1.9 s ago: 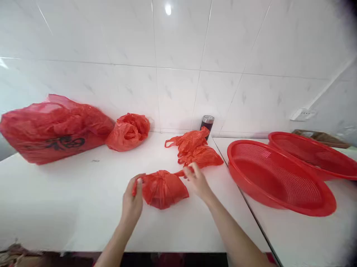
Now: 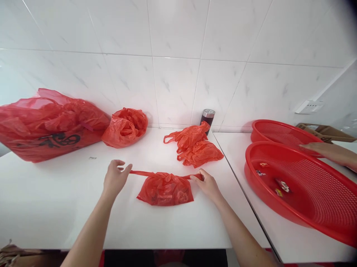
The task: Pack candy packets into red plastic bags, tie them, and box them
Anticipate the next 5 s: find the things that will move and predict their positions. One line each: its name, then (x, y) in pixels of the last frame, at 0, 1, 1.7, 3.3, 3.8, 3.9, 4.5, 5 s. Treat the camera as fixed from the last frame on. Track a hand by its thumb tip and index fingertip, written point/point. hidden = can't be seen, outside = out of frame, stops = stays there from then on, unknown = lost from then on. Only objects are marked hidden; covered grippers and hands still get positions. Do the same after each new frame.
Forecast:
red plastic bag: (165, 189) (56, 209) stops
red plastic bag: (203, 154) (202, 155) (204, 168) (178, 195) (189, 188) (191, 188) (200, 238) (205, 240)
red plastic colander basket: (304, 191) (304, 191) (304, 191) (304, 191) (304, 191) (304, 191) (255, 180) (247, 177)
red patterned candy packets: (261, 171) (261, 171) (261, 171) (261, 171) (261, 171) (261, 171) (261, 171) (219, 162)
left hand: (135, 163)/(131, 163) (117, 178)/(114, 173) (176, 174)/(176, 168) unknown
right hand: (192, 176)/(196, 181) (200, 158)/(200, 156) (210, 172)/(206, 174) (206, 197)/(200, 189) (229, 192)/(223, 173) (239, 188)/(237, 169) (233, 155)/(236, 147) (210, 167)/(214, 157)

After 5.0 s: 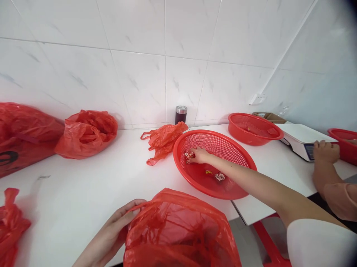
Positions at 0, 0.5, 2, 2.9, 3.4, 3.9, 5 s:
red plastic bag: (180, 231) (166, 215) (157, 209) (151, 212) (139, 223) (124, 225) (97, 215)
red patterned candy packets: (190, 155) (183, 152) (157, 206) (151, 209) (152, 212) (140, 215) hidden
small mixed candy packets: (217, 176) (217, 176) (217, 176) (163, 191) (142, 221) (129, 222) hidden
left hand: (142, 208)/(148, 204) (129, 200)/(137, 191) (123, 205)/(127, 202) (116, 218)/(119, 208) unknown
right hand: (186, 161)/(189, 151) (182, 165)/(176, 157) (187, 155)/(189, 152) (165, 196)/(159, 187) (200, 207)/(199, 214) unknown

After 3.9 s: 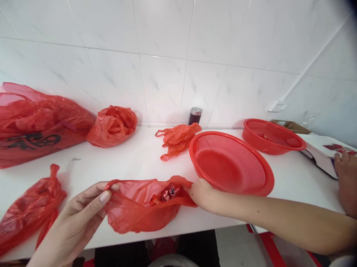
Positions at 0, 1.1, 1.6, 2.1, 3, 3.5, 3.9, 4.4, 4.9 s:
red plastic bag: (148, 204) (134, 188) (141, 169) (143, 181) (151, 190) (147, 196) (149, 205) (151, 196) (150, 197)
red patterned candy packets: (166, 195) hidden (155, 188) (141, 182) hidden hidden hidden hidden hidden

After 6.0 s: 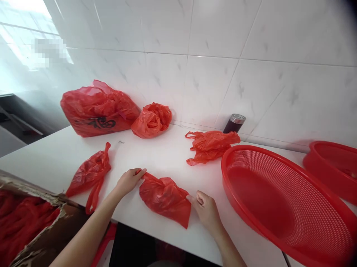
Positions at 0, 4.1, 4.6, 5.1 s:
red plastic bag: (212, 143) (226, 143) (192, 122) (212, 185)
red plastic colander basket: (335, 169) hidden (326, 202) (326, 202)
left hand: (144, 167)/(142, 176) (220, 152)/(220, 142) (187, 129)/(191, 130) (194, 169)/(193, 178)

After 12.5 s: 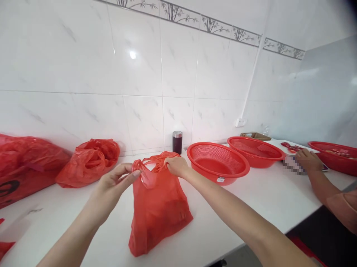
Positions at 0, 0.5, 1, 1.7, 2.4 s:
red plastic bag: (158, 206) (156, 183) (190, 182) (152, 193) (163, 199)
left hand: (138, 172)/(138, 175) (110, 153)/(102, 130) (146, 184)/(152, 170) (142, 154)/(137, 133) (164, 159)/(163, 175)
right hand: (167, 161)/(165, 163) (188, 131)/(184, 127) (196, 128)/(194, 123) (193, 142)/(190, 137) (169, 174)/(168, 173)

